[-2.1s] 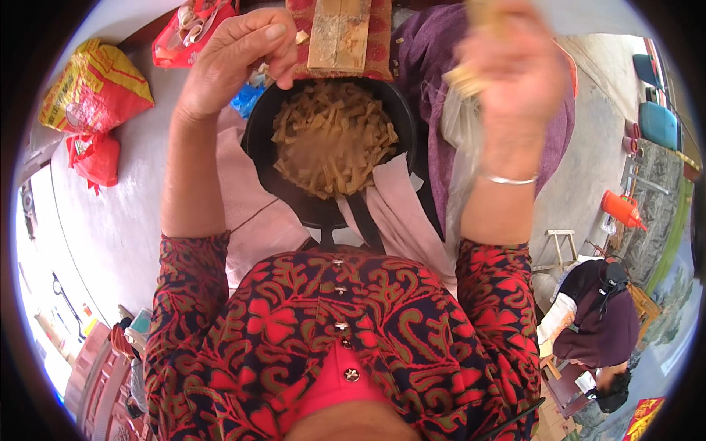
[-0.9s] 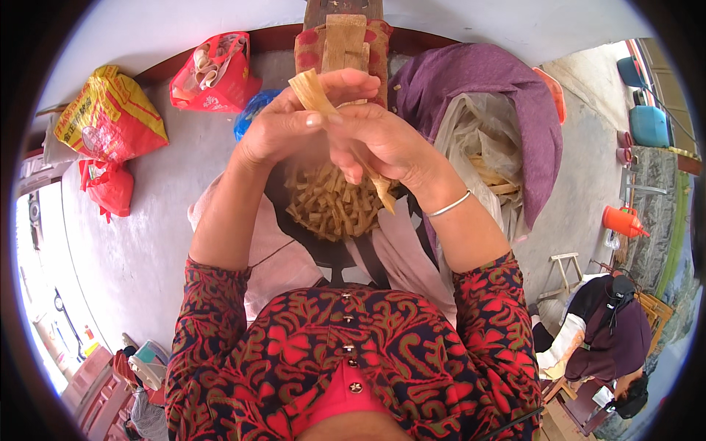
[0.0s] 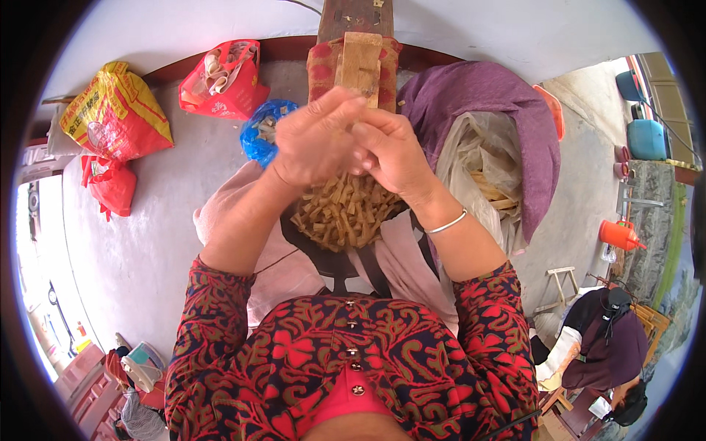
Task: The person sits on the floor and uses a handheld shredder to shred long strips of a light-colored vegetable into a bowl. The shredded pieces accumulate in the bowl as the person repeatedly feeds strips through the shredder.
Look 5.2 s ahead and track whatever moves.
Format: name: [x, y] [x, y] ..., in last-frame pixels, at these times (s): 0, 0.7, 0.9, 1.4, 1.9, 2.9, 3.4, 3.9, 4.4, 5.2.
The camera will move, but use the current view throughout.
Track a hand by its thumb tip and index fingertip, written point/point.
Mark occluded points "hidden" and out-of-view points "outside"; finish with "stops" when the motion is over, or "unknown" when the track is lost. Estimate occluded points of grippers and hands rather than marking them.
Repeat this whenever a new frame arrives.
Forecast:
long pale vegetable strip: [351, 138] [361, 135] [361, 133] [359, 129] [357, 121] [370, 131] [365, 114] [354, 89] [380, 103] [378, 123]
left hand: [345, 124]/[350, 101] [342, 133]/[354, 127] [338, 133]/[348, 130] [345, 121]/[332, 118] [350, 128]/[337, 140] [361, 153]/[359, 138] [347, 124]/[339, 122] [339, 94]/[335, 86] [339, 133]/[336, 123] [358, 118]/[352, 122]
right hand: [357, 124]/[345, 137] [362, 124]/[369, 139] [360, 131]/[365, 142] [375, 127]/[368, 129] [365, 112]/[363, 122] [379, 126]/[381, 132] [384, 114]/[387, 122] [371, 88]/[375, 94] [397, 70]/[364, 100] [366, 133]/[364, 119]

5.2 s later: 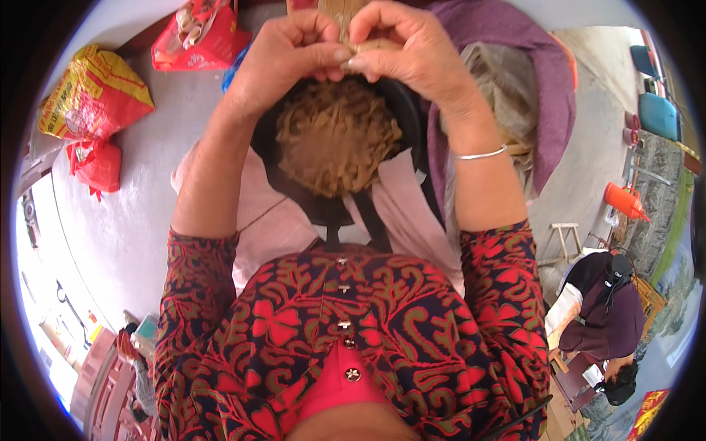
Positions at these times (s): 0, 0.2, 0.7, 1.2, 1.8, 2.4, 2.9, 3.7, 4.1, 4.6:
long pale vegetable strip: [370, 47] [374, 50] [385, 83] [398, 107] hidden hidden hidden hidden hidden hidden
short pale vegetable piece: hidden hidden hidden hidden hidden hidden [374, 272] [373, 289] hidden hidden
left hand: [345, 44]/[338, 49] [351, 51]/[345, 65] [355, 70]/[334, 112] [362, 92]/[327, 136] [357, 138]/[336, 130] [363, 172]/[348, 153] [368, 272]/[359, 273] [363, 283]/[341, 296] [361, 178]/[341, 185] [390, 132]/[372, 125]
right hand: [356, 59]/[352, 44] [358, 65]/[361, 43] [377, 93]/[393, 80] [390, 115]/[405, 100] outside/[472, 19] [352, 140]/[356, 128] [374, 287]/[375, 272] [371, 298]/[386, 285] [440, 267]/[450, 253] [439, 250]/[440, 247]

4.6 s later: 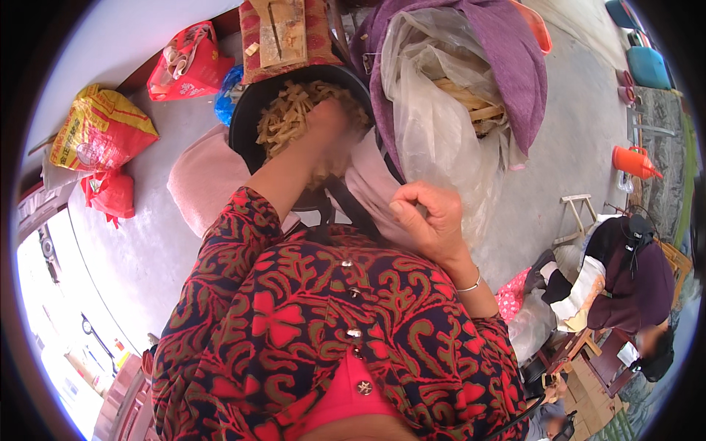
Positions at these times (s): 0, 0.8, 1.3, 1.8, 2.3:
short pale vegetable piece: hidden [329, 221] [334, 257] hidden hidden
left hand: [356, 118]/[341, 115] [327, 228]/[315, 227] [324, 261]/[303, 267] [335, 205]/[335, 192] [337, 204]/[338, 193]
right hand: [394, 205]/[397, 203] [332, 234]/[355, 230] [354, 250]/[368, 263] [480, 105]/[477, 106] [478, 100]/[485, 104]

